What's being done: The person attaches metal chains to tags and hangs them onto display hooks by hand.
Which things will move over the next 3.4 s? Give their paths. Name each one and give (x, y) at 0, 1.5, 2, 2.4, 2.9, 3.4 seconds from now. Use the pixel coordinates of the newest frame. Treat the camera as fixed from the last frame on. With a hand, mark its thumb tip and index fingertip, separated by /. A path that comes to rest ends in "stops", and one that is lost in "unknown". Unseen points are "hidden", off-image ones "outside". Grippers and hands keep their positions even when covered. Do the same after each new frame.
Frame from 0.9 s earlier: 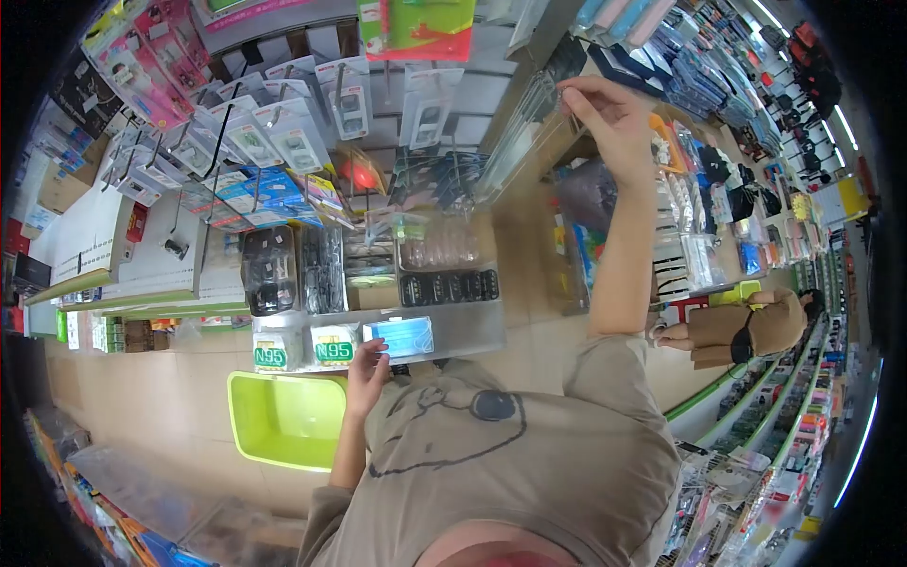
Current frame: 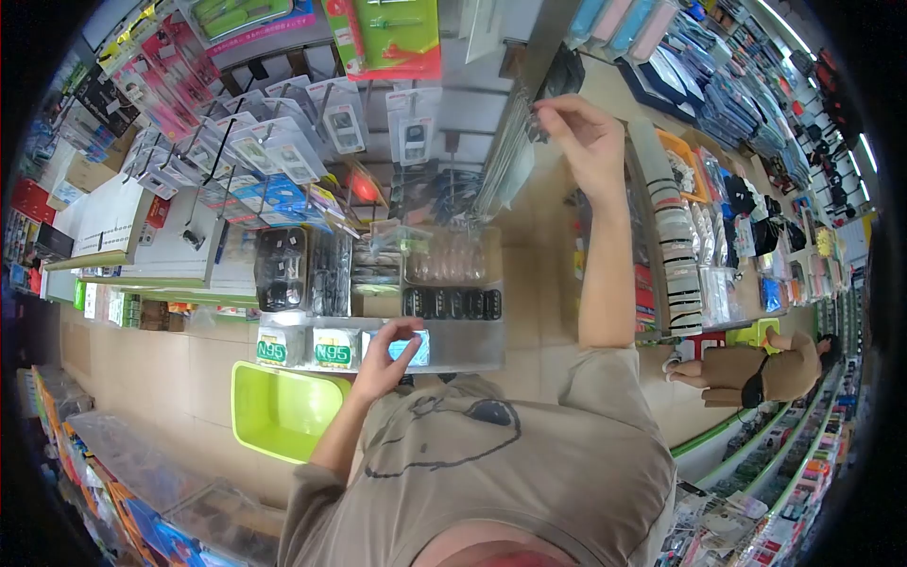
left hand: (419, 341)/(418, 324) (394, 463)/(389, 462) (425, 471)/(418, 464) (425, 473)/(419, 467) (423, 514)/(417, 509) (406, 520)/(401, 514)
right hand: (544, 116)/(539, 105) (489, 348)/(488, 343) (479, 350)/(477, 349) (485, 353)/(484, 353) (463, 377)/(463, 376) (449, 419)/(447, 416)

